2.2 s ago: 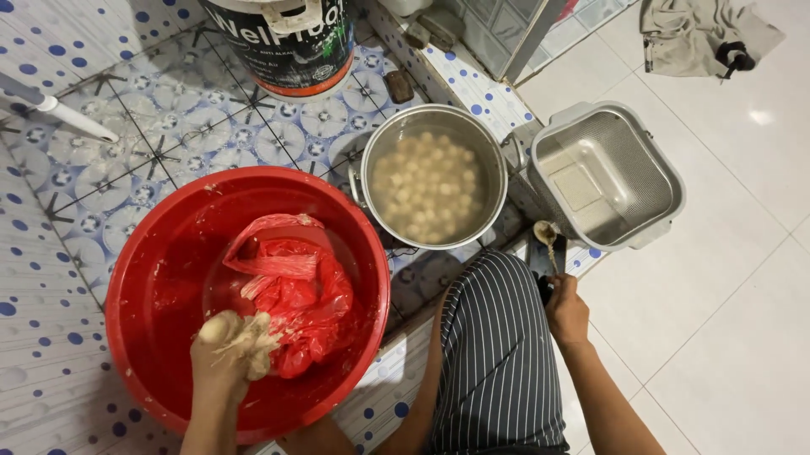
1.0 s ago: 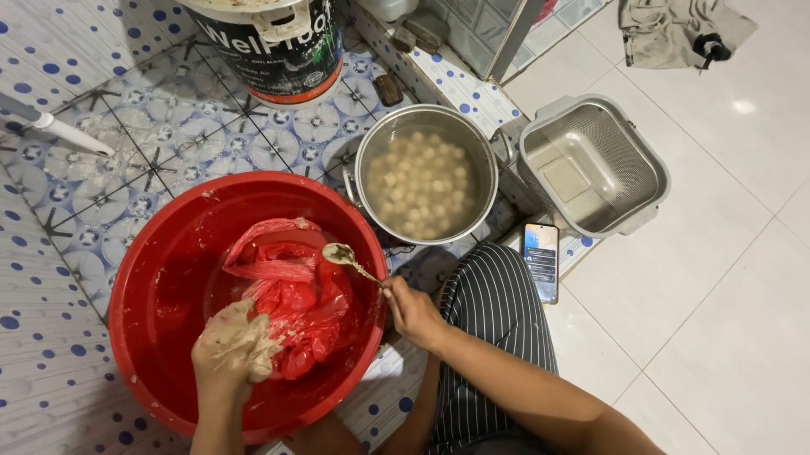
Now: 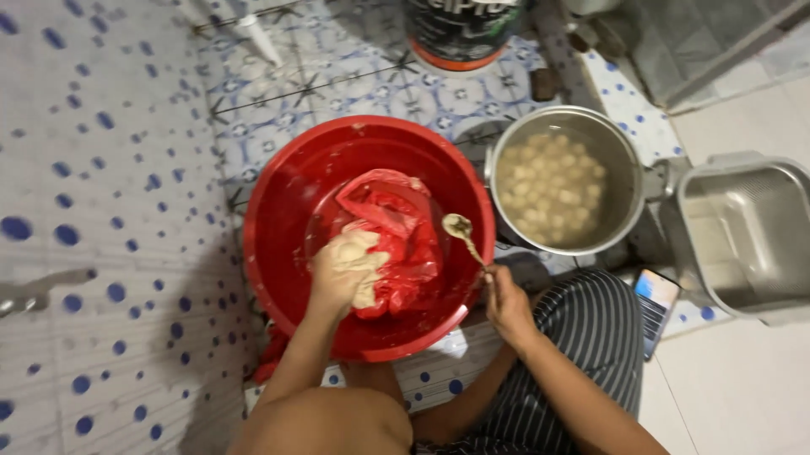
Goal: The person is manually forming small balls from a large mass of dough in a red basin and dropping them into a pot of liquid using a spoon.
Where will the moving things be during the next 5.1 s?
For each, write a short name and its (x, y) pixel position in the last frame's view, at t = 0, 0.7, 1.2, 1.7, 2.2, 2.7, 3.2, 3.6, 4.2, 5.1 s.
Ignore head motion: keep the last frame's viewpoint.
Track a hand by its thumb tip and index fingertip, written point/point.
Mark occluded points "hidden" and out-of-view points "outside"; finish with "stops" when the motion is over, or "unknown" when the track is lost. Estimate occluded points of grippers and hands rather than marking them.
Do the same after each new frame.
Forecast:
metal spoon: (471, 246) (444, 239) (362, 241) (376, 268) (523, 220) (567, 201) (420, 303) (419, 298) (452, 283) (477, 272)
lump of beige dough: (359, 263) (354, 258) (353, 264) (360, 257) (362, 270) (365, 269) (381, 269) (364, 270) (268, 216) (359, 237)
small dough ball: hidden hidden (341, 251) (351, 255) (504, 194) hidden hidden hidden hidden hidden
left hand: (389, 265)/(374, 243) (378, 248)/(368, 235) (362, 255)/(364, 250) (367, 266)/(364, 260) (367, 260)/(368, 263) (377, 269)/(374, 262) (394, 278)/(388, 256) (374, 258)/(373, 249) (286, 220)/(276, 215) (381, 221)/(364, 247)
right hand: (488, 278)/(484, 271) (474, 269)/(462, 264) (405, 262)/(393, 257) (413, 285)/(399, 282) (549, 244)/(544, 237) (581, 233)/(577, 224) (453, 315)/(442, 314) (458, 314)/(442, 312) (486, 304)/(475, 302) (515, 296)/(500, 289)

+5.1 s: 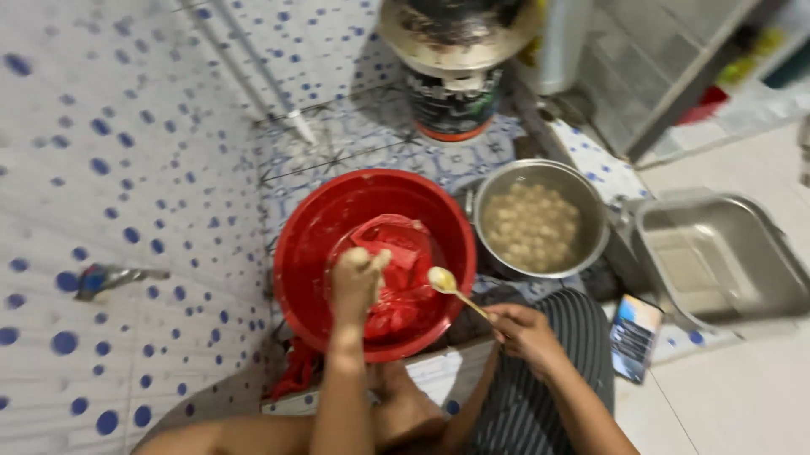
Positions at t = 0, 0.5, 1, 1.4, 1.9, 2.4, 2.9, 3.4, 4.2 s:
metal spoon: (462, 298) (457, 287) (454, 285) (456, 291) (461, 277) (445, 250) (396, 260) (406, 285) (569, 270)
lump of beige dough: (364, 268) (368, 288) (368, 283) (364, 285) (352, 282) (364, 279) (383, 285) (391, 290) (400, 298)
red plastic basin: (375, 264) (375, 264) (383, 265) (379, 269) (378, 288) (378, 277) stops
left hand: (382, 256)/(368, 275) (385, 284)/(376, 275) (381, 268)/(380, 268) (377, 275)/(374, 274) (371, 269)/(360, 265) (365, 269)/(368, 275) (405, 279)/(394, 277) (403, 294)/(402, 290) (412, 295)/(408, 299)
right hand: (494, 318)/(483, 313) (461, 311)/(462, 316) (450, 314)/(473, 305) (450, 319)/(481, 300) (461, 311)/(483, 284) (467, 277)/(460, 275) (437, 285)/(420, 263) (439, 307)/(423, 295) (591, 287)/(585, 282)

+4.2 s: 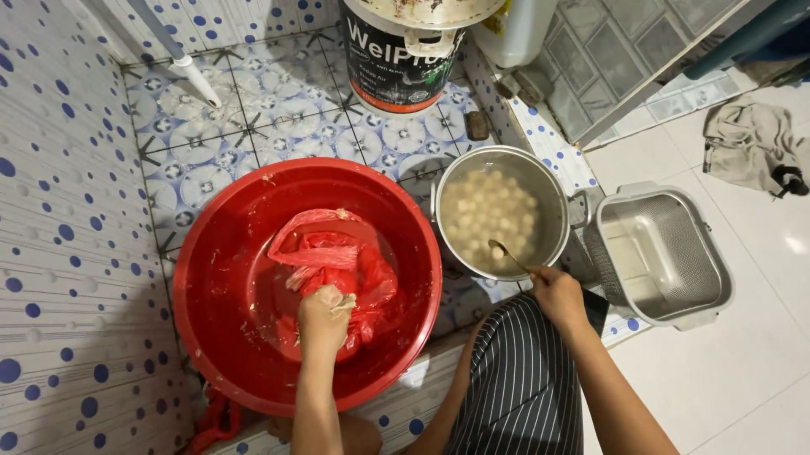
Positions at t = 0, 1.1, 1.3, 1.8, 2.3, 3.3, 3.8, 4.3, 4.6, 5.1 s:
metal spoon: (514, 259) (371, 326) (365, 332) (358, 307) (352, 333) (434, 280) (418, 301) (412, 299) stops
left hand: (349, 300)/(344, 305) (330, 282)/(330, 281) (320, 281)/(318, 284) (297, 270)/(312, 276) (303, 276)/(322, 288) (352, 278)/(341, 283) (360, 286)/(346, 284) (348, 279)/(354, 290) (376, 293)/(360, 288) (356, 283)/(363, 297)
right hand: (536, 277)/(529, 271) (403, 350)/(391, 341) (396, 360)/(384, 346) (411, 339)/(389, 317) (410, 351)/(379, 328) (465, 308)/(457, 299) (445, 326)/(437, 313) (437, 321)/(429, 311) stops

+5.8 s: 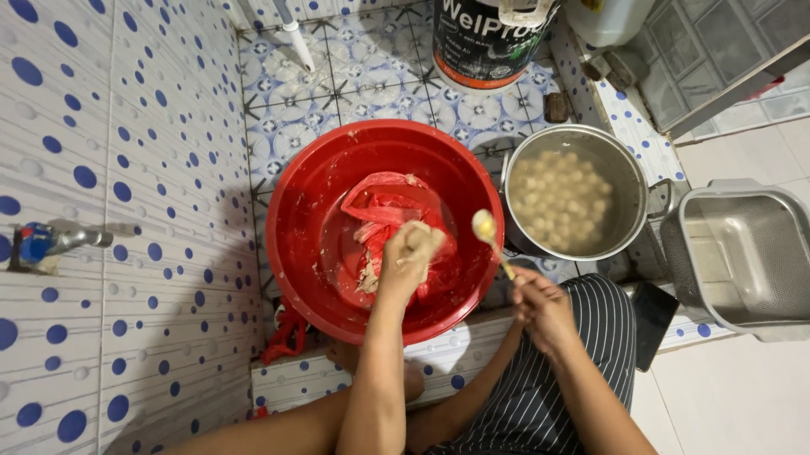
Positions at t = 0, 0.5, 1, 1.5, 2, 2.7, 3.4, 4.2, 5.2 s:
metal spoon: (497, 252) (481, 234) (452, 250) (493, 249) (546, 218) (473, 281) (440, 250) (408, 262) (472, 254)
lump of beige dough: (416, 245) (428, 246) (424, 255) (408, 257) (404, 254) (436, 251) (389, 225) (386, 241) (394, 227)
small dough ball: hidden (425, 239) (419, 241) (468, 223) hidden hidden hidden hidden hidden
left hand: (433, 231)/(431, 239) (457, 251)/(441, 235) (448, 253)/(439, 245) (426, 257)/(421, 254) (424, 254)/(416, 256) (461, 245)/(446, 239) (379, 202)/(401, 212) (361, 224)/(372, 224) (417, 225)/(403, 228)
right hand: (520, 279)/(516, 268) (525, 270)/(510, 253) (495, 279)/(478, 265) (519, 271)/(512, 258) (565, 237)/(557, 231) (508, 295)/(499, 296) (476, 260)/(466, 258) (448, 282)/(432, 263) (500, 280)/(491, 268)

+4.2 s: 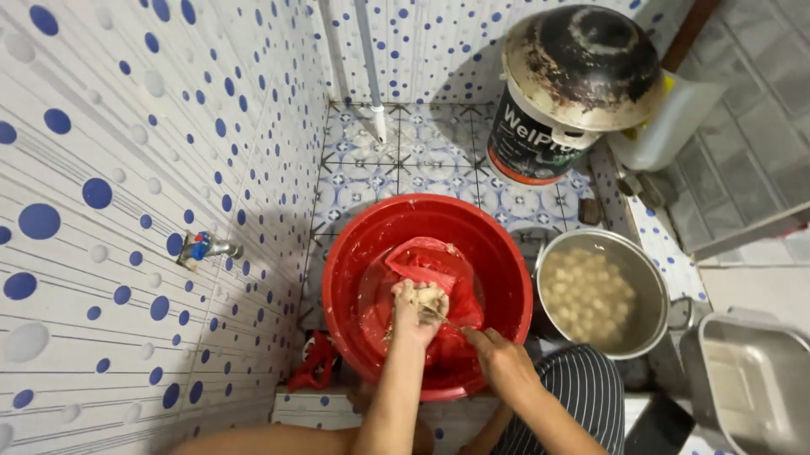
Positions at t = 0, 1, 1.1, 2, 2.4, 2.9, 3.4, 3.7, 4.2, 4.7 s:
metal spoon: (447, 322) (504, 327) (506, 329) (512, 326) (510, 326) (519, 313) (500, 293) (493, 306) (498, 318) (629, 329)
lump of beige dough: (423, 301) (437, 289) (442, 289) (451, 293) (455, 294) (452, 293) (455, 299) (453, 303) (438, 315) (428, 316)
small dough ball: hidden hidden hidden hidden hidden hidden (454, 292) (450, 293) (479, 297) (615, 309)
left hand: (403, 281)/(413, 283) (457, 291)/(445, 291) (469, 295)/(455, 281) (463, 279)/(465, 301) (479, 305)/(472, 294) (476, 282)/(475, 297) (479, 307)/(473, 304) (467, 312)/(469, 303) (452, 316)/(449, 318) (443, 321)/(437, 321)
right hand: (481, 348)/(468, 328) (528, 357)/(521, 344) (529, 358)/(521, 347) (538, 358)/(528, 345) (537, 358)/(527, 345) (546, 346)/(535, 334) (535, 336)/(531, 312) (524, 340)/(518, 319) (532, 343)/(519, 338) (640, 351)/(635, 345)

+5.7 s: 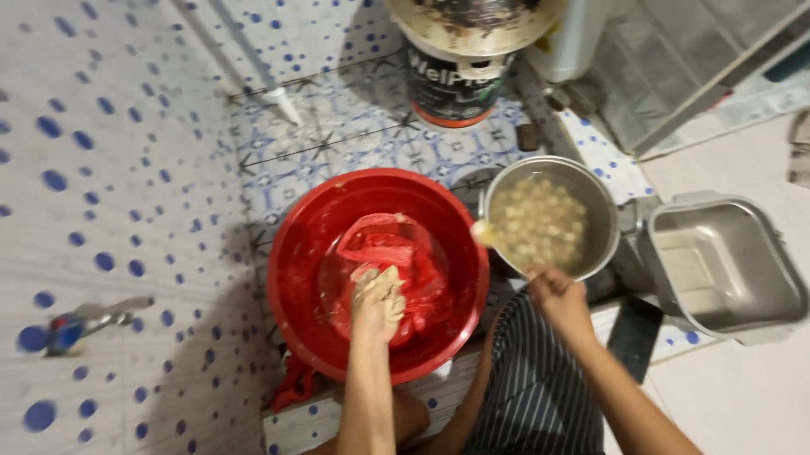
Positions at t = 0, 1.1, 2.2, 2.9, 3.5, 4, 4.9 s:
metal spoon: (504, 254) (395, 320) (410, 303) (460, 270) (466, 269) stops
left hand: (389, 274)/(374, 282) (356, 270)/(366, 282) (369, 268)/(377, 270) (415, 280)/(403, 287) (416, 276)/(404, 267) (410, 286)/(408, 279) (411, 268)/(411, 276)
right hand: (533, 277)/(526, 283) (438, 355)/(421, 327) (454, 328)/(436, 313) (493, 300)/(483, 290) stops

